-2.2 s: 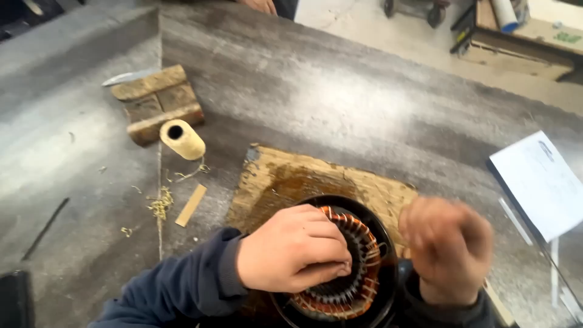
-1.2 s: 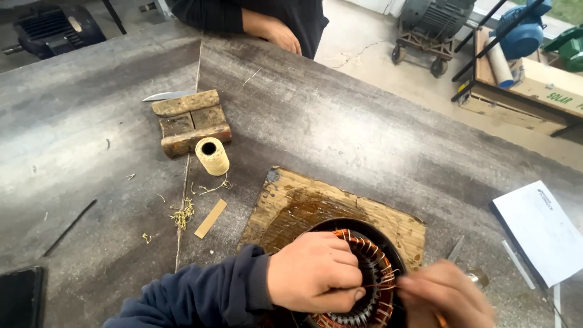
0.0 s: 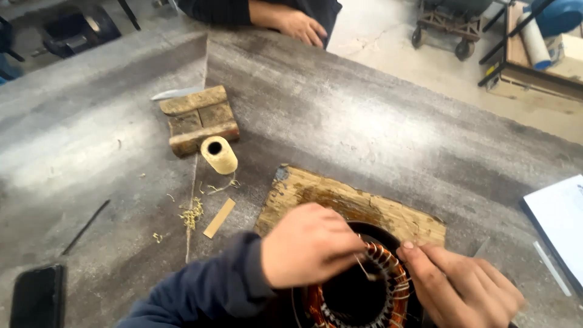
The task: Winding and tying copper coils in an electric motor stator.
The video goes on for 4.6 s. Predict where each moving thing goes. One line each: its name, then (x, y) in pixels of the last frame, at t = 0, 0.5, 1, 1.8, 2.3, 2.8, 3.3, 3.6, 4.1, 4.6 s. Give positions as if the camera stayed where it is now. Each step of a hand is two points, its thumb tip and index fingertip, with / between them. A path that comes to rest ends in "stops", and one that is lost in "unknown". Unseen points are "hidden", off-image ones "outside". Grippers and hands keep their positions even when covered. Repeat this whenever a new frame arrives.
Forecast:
motor stator with copper coils in black housing: (357, 284) (355, 265) (348, 266) (346, 268) (352, 262) (356, 263) (357, 263) (357, 261) (355, 261) (354, 265)
copper wire lacing needle: (387, 266) (376, 222) (371, 212) (366, 245) (377, 227) (370, 233) (363, 229) (363, 228) (354, 223) (353, 220)
cream lacing string: (363, 266) (363, 257) (363, 270) (363, 270) (369, 237) (363, 243) (357, 239) (355, 237) (356, 235) (354, 231)
left hand: (357, 259)/(357, 251) (339, 275)/(352, 261) (336, 275)/(348, 262) (349, 276)/(349, 267) (331, 228)/(336, 217) (331, 228)/(332, 219) (329, 229)/(330, 220) (327, 230)/(328, 220) (325, 232)/(326, 223) (325, 232)/(325, 224)
right hand: (408, 265)/(409, 246) (380, 240)/(389, 237) (375, 237)/(381, 233) (354, 234)/(364, 229) (358, 219)/(367, 211) (356, 222)/(366, 219) (358, 220)/(360, 213) (357, 215)/(367, 210) (347, 216)/(351, 207) (346, 215)/(348, 204)

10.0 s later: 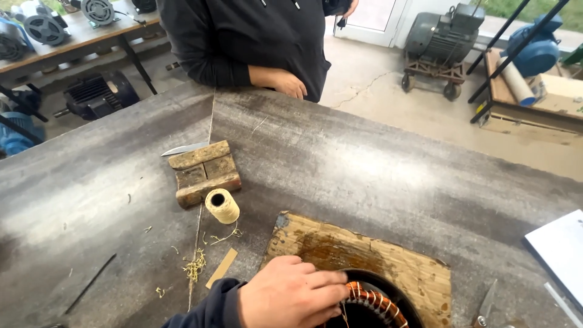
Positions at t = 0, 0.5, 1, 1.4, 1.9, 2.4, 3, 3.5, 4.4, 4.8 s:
motor stator with copper coils in black housing: (366, 306) (364, 298) (342, 324) (342, 324) (363, 317) (361, 326) (352, 322) outside (364, 316) (373, 317)
copper wire lacing needle: (344, 312) (329, 282) (314, 254) (320, 272) (332, 299) (343, 321) stops
cream lacing string: hidden hidden hidden hidden hidden hidden (374, 304) (374, 304) (374, 304) outside
left hand: (333, 314)/(343, 292) (345, 319)/(351, 311) (329, 275)/(331, 266) (324, 283)/(322, 271) (343, 318)/(345, 304) (319, 313)/(337, 274) outside/(296, 280) (297, 294)/(335, 264) (343, 245)/(363, 240) outside/(372, 322)

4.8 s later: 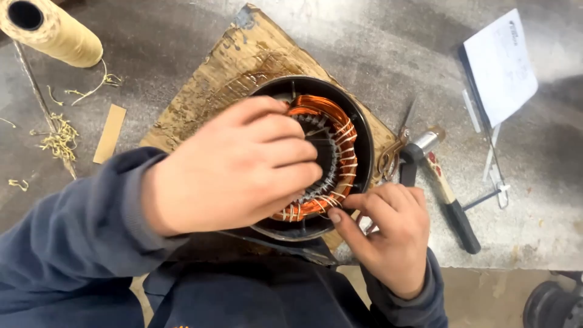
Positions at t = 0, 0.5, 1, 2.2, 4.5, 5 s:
motor stator with copper coils in black housing: (314, 157) (307, 158) (292, 166) (291, 160) (271, 124) (277, 138)
cream lacing string: (326, 210) (310, 203) (318, 206) hidden hidden hidden
left hand: (305, 186)/(319, 167) (300, 205)/(290, 192) (297, 226)/(287, 220) (302, 231)/(308, 224) unknown
right hand: (332, 212)/(347, 205) (315, 200)/(324, 195) (330, 207)/(329, 198) (301, 218)/(301, 197) (292, 158)/(286, 159) unknown

